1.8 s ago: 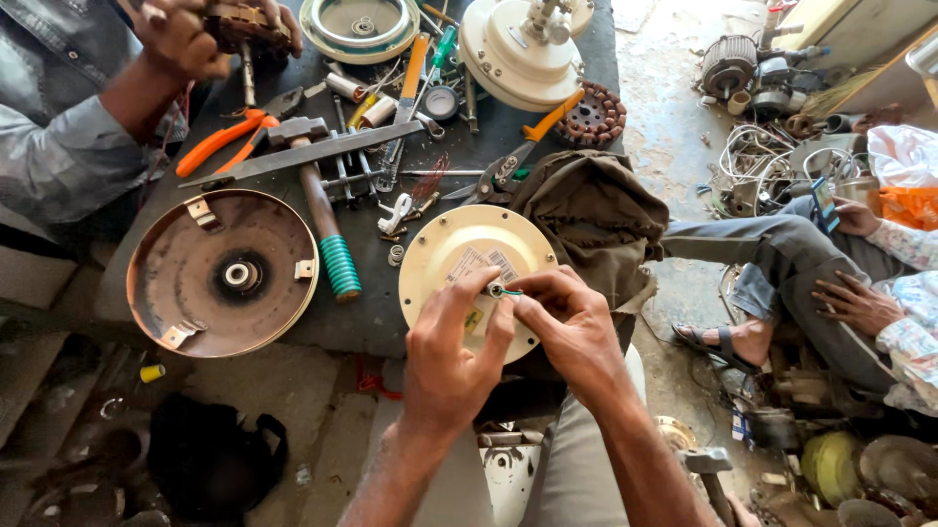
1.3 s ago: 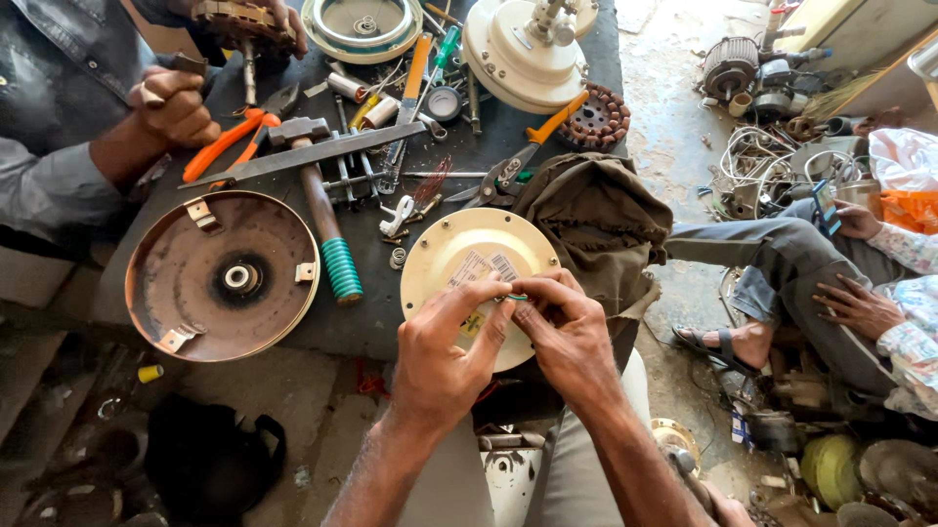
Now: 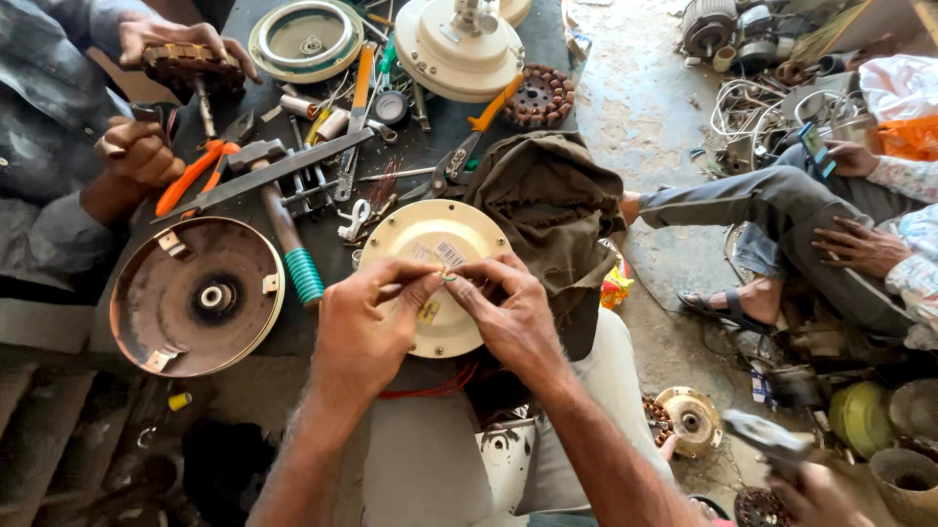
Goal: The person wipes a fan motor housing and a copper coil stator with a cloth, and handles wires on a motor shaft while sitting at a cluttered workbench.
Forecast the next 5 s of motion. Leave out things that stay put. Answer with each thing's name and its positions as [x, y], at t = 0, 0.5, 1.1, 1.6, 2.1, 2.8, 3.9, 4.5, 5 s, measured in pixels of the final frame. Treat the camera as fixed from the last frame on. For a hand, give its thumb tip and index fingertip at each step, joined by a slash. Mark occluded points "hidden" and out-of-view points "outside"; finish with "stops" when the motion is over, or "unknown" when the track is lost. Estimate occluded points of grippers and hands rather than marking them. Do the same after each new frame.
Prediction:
left hand: [438, 278]/[435, 261] [431, 273]/[433, 262] [428, 272]/[430, 258] [437, 271]/[423, 221] [434, 282]/[432, 277] [439, 279]/[441, 259] [434, 301]/[422, 266] [423, 306]/[419, 266] [446, 306]/[426, 260]
right hand: [454, 283]/[454, 275] [453, 289]/[451, 277] [450, 302]/[449, 285] [456, 299]/[454, 283] [459, 294]/[456, 284] [454, 294]/[459, 268] [466, 272]/[472, 254] [462, 279]/[459, 264] [454, 287]/[454, 276]

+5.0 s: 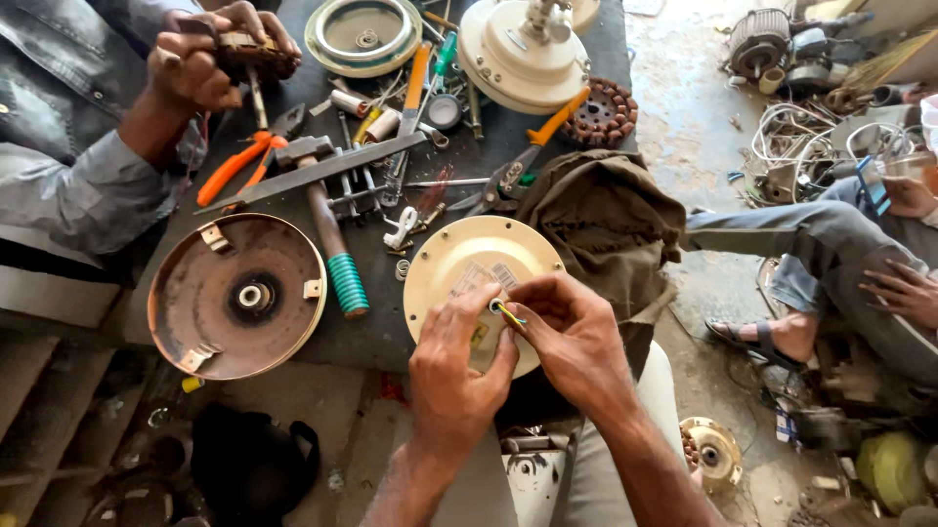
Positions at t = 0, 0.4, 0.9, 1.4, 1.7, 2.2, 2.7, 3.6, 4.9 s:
left hand: [508, 332]/[494, 283] [507, 326]/[492, 285] [504, 322]/[491, 286] [501, 322]/[490, 289] [501, 324]/[492, 289] [503, 323]/[492, 290] [502, 322]/[489, 293] [499, 321]/[487, 290] [527, 307]/[496, 290]
right hand: [512, 309]/[513, 297] [512, 302]/[516, 290] [511, 307]/[507, 295] [508, 307]/[509, 302] [508, 306]/[506, 297] [509, 306]/[520, 285] [518, 312]/[515, 304] [513, 311]/[508, 302] [547, 287]/[529, 279]

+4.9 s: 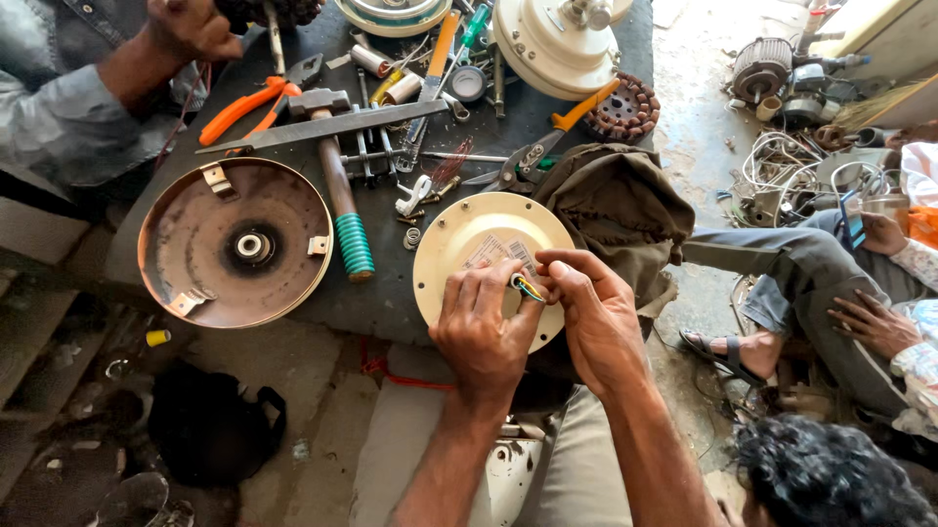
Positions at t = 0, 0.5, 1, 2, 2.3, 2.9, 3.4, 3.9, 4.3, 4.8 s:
left hand: [540, 283]/[514, 262] [531, 281]/[517, 257] [535, 283]/[513, 254] [524, 291]/[511, 256] [524, 286]/[507, 258] [532, 291]/[509, 250] [540, 285]/[508, 237] [522, 290]/[507, 241] stops
right hand: [560, 266]/[541, 257] [557, 264]/[539, 255] [558, 266]/[540, 256] [554, 268]/[536, 260] [549, 274]/[531, 264] [551, 277]/[532, 268] [548, 278]/[530, 269] [523, 287]/[522, 270] stops

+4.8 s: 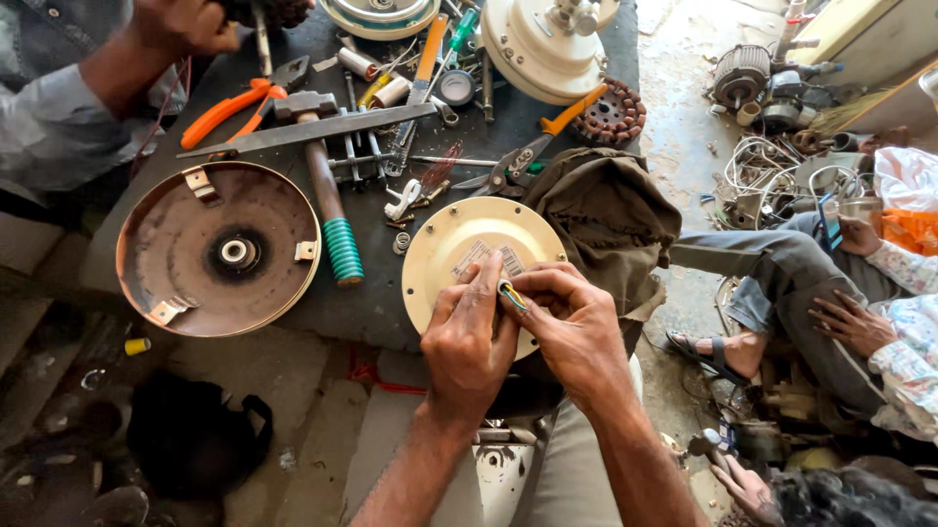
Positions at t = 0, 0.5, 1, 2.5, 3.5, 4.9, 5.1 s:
cream fan motor housing: [485, 278] [485, 278] [481, 280] [491, 292] [488, 291] [724, 381] [720, 380]
left hand: [509, 299]/[493, 253] [508, 301]/[491, 252] [466, 274]/[393, 234] [509, 288]/[433, 241] [497, 294]/[437, 254] [527, 327]/[440, 224] [516, 327]/[466, 219]
right hand: [511, 298]/[509, 287] [506, 298]/[503, 284] [549, 271]/[579, 235] [522, 286]/[557, 238] [507, 293]/[558, 233] [730, 342]/[620, 318] [731, 338]/[621, 321]

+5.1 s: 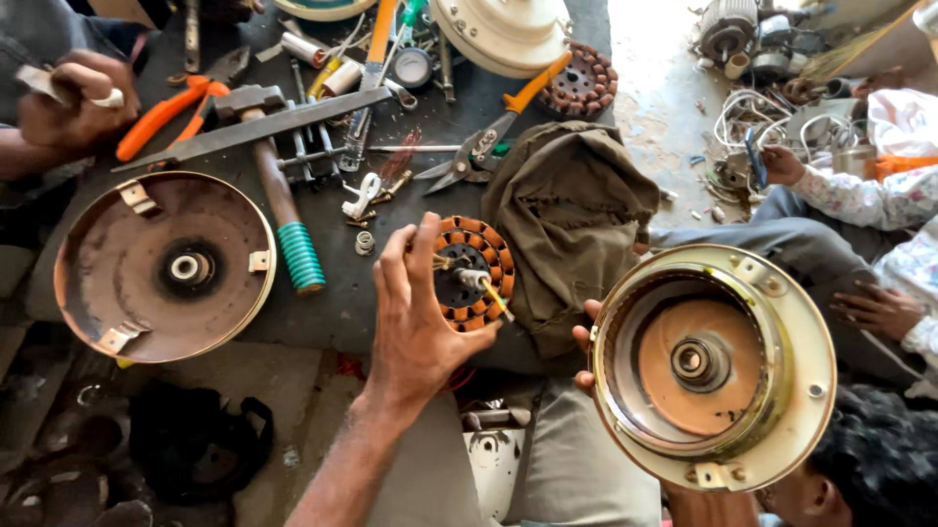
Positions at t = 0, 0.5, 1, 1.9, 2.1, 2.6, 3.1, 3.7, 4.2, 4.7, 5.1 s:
cream fan motor housing: [712, 367] [701, 366] [697, 346] [647, 299] [641, 300] [631, 318] [618, 225] [429, 105] [391, 109] [392, 124] [392, 124]
copper coil stator with shaft and wires: [465, 272] [444, 278] [458, 245] [426, 259] [421, 257] [422, 265] [393, 267] [409, 279] [411, 284] [443, 284] [461, 290]
dark olive cloth: [569, 224] [569, 224] [569, 224] [569, 224] [569, 224] [569, 224] [569, 224] [569, 224] [569, 224] [573, 255] [621, 219]
left hand: [495, 326]/[428, 217] [470, 344]/[448, 193] [517, 288]/[436, 183] [493, 303]/[398, 209] [482, 297]/[393, 209] [470, 303]/[357, 210] [440, 295]/[332, 213] [454, 308]/[375, 226] [469, 317]/[359, 227] [499, 332]/[404, 213] [508, 345]/[444, 230]
right hand: [722, 323]/[605, 311] [715, 315]/[611, 299] [698, 301]/[605, 281] [663, 271]/[590, 244] [661, 274]/[588, 246] [652, 299]/[584, 265] [692, 210]/[617, 166] [534, 13]/[428, 38] [458, 60]/[417, 100] [622, 168]/[637, 140] [767, 131]/[758, 110]

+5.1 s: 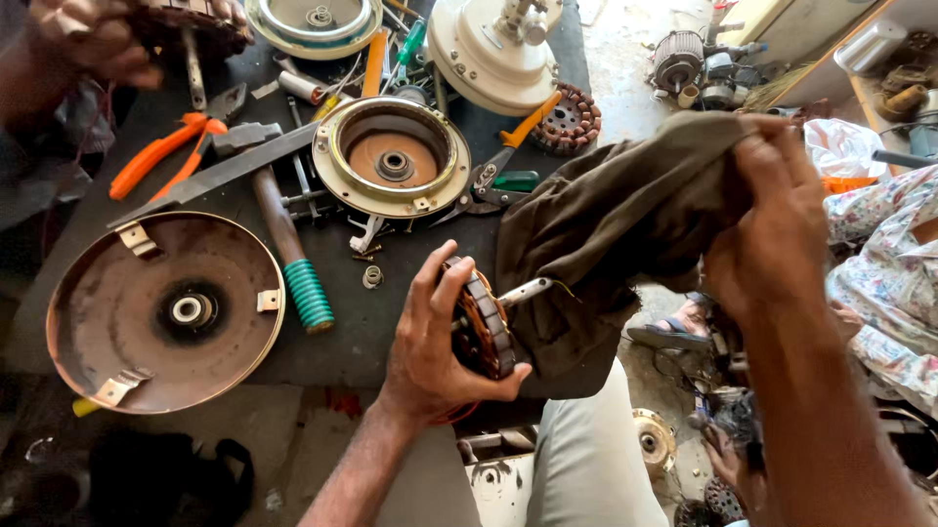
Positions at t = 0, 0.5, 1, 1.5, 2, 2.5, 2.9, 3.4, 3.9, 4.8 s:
copper coil stator with shaft and wires: [481, 318] [484, 324] [476, 319] [482, 322] [482, 320] [474, 316] [477, 320] [480, 327] [483, 328] [557, 443]
dark olive cloth: [623, 242] [560, 289] [559, 305] [560, 306] [570, 309] [570, 304] [569, 300] [577, 321] [581, 344] [696, 424]
left hand: [526, 368]/[465, 260] [525, 373]/[471, 267] [513, 367]/[457, 251] [518, 371]/[465, 261] [516, 369]/[470, 262] [517, 364]/[458, 265] [522, 366]/[461, 267] [524, 378]/[467, 272] [524, 383]/[470, 271] [541, 416]/[528, 371]
right hand: [751, 160]/[741, 141] [514, 324]/[495, 270] [507, 328]/[490, 298] [509, 330]/[496, 304] [508, 322]/[495, 300] [576, 255]/[540, 254] [505, 329]/[496, 289] [508, 341]/[497, 307] [510, 336]/[505, 342] [739, 368]/[732, 369]

